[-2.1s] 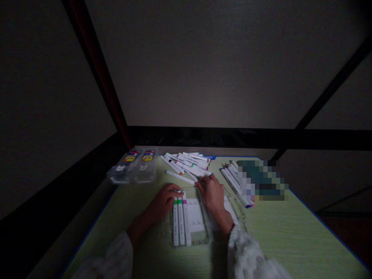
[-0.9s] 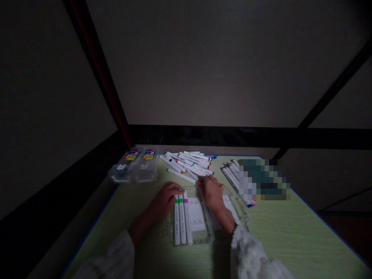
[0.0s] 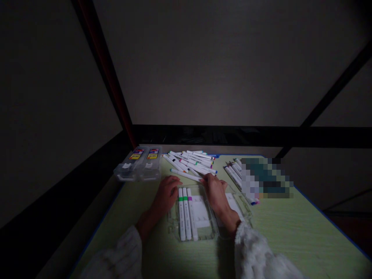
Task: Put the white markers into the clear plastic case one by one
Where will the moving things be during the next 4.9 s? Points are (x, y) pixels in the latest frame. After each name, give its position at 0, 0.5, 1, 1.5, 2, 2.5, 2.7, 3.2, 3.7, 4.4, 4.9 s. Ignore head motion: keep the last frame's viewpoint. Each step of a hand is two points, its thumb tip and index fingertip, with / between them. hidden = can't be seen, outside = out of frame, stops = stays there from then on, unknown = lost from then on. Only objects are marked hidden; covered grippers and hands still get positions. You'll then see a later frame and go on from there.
white marker with teal ends: (186, 175) (188, 176) (190, 182) (195, 195) (194, 202) (193, 206) (193, 207) (193, 209) (193, 211) stops
left hand: (176, 188)/(184, 185) (178, 186)/(178, 174) (177, 186)/(176, 173) (176, 186)/(179, 175) (180, 182)/(181, 176) (179, 183)/(182, 178) (180, 184)/(183, 180) (182, 189)/(187, 183) (185, 192)/(191, 186) (186, 194)/(192, 185) (187, 195)/(192, 186)
right hand: (203, 180)/(203, 181) (202, 180)/(200, 181) (206, 189)/(206, 191) (213, 214)/(212, 215) (205, 230)/(205, 228) (202, 243)/(198, 234) (199, 246)/(196, 235) (193, 245)/(194, 238) (193, 245)/(194, 240) (194, 241)/(197, 245) (195, 244)/(192, 233)

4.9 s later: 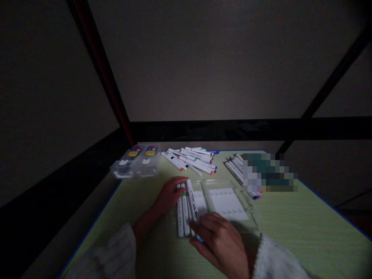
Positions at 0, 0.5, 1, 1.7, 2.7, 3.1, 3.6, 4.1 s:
white marker with teal ends: (193, 205) (193, 205) (194, 205) (195, 205) (196, 206) (198, 201) (202, 198) (202, 197)
right hand: (192, 239)/(189, 227) (191, 242)/(188, 227) (191, 245)/(188, 230) (192, 246)/(187, 225) (198, 236)/(190, 224) (207, 225)/(196, 206) (212, 209)/(208, 200) (211, 209)/(208, 201)

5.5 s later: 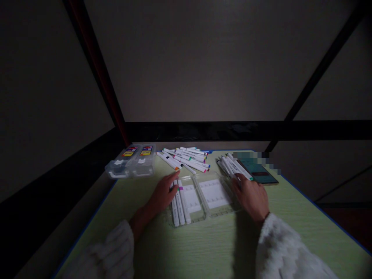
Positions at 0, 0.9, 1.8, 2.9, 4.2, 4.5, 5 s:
left hand: (177, 186)/(180, 171) (174, 186)/(179, 176) (174, 186)/(179, 176) (177, 186)/(182, 178) (176, 182)/(180, 175) (177, 177)/(179, 167) (179, 177)/(180, 169)
right hand: (235, 180)/(236, 178) (235, 180)/(241, 177) (234, 180)/(241, 177) (216, 186)/(214, 168) (200, 211)/(193, 198) stops

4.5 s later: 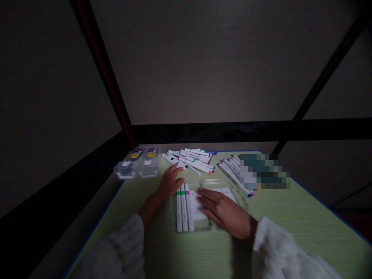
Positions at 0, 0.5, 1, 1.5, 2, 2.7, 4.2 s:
white marker with orange ends: (171, 160) (172, 162) (172, 166) (171, 166) (171, 166) (181, 171) (192, 176)
left hand: (181, 179)/(182, 169) (183, 179)/(184, 170) (180, 175)/(184, 174) (178, 176)/(181, 178) (179, 176)/(182, 177) (189, 190)/(193, 187) (203, 209)/(207, 198)
right hand: (203, 212)/(196, 200) (203, 211)/(196, 201) (203, 211)/(197, 202) (203, 210)/(196, 202) (202, 210)/(196, 202) (204, 211)/(197, 203) (197, 203)/(198, 209)

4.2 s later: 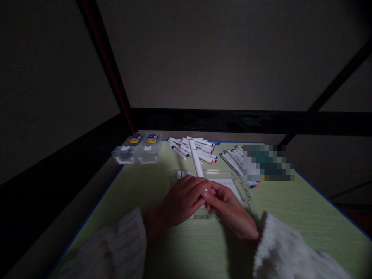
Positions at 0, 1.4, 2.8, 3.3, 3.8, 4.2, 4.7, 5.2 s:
white marker with orange ends: (197, 164) (201, 167) (191, 183) (192, 179) (206, 170) (217, 176) stops
left hand: (207, 198)/(212, 187) (205, 201)/(204, 172) (176, 156)/(168, 143) (175, 156)/(173, 148) (185, 167)/(178, 163) (198, 184)/(195, 182) (201, 188)/(201, 182) (207, 198)/(211, 189)
right hand: (202, 192)/(201, 198) (204, 193)/(205, 201) (199, 215)/(203, 213) (203, 201)/(206, 202) (230, 173)/(227, 176) (231, 171)/(229, 175) (222, 178)/(219, 177) (218, 179)/(213, 175)

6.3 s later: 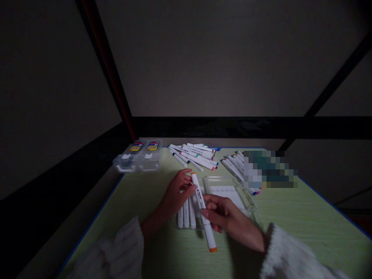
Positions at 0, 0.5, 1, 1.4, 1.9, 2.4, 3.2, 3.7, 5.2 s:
white marker with orange ends: (203, 211) (199, 206) (192, 206) (192, 205) (193, 208) (195, 209) (197, 205) stops
left hand: (195, 186)/(194, 172) (194, 182)/(189, 173) (190, 179)/(187, 172) (190, 179)/(186, 173) (189, 183)/(189, 178) (190, 187)/(190, 178) (189, 188)/(194, 181) (188, 186)/(192, 180) (185, 185)/(193, 178)
right hand: (200, 212)/(195, 207) (199, 212)/(195, 193) (194, 252)/(188, 225) (195, 246)/(192, 236) (194, 248)/(196, 242) (196, 250)/(194, 240) (198, 238)/(197, 235) (200, 240)/(203, 242) (201, 241)/(198, 235)

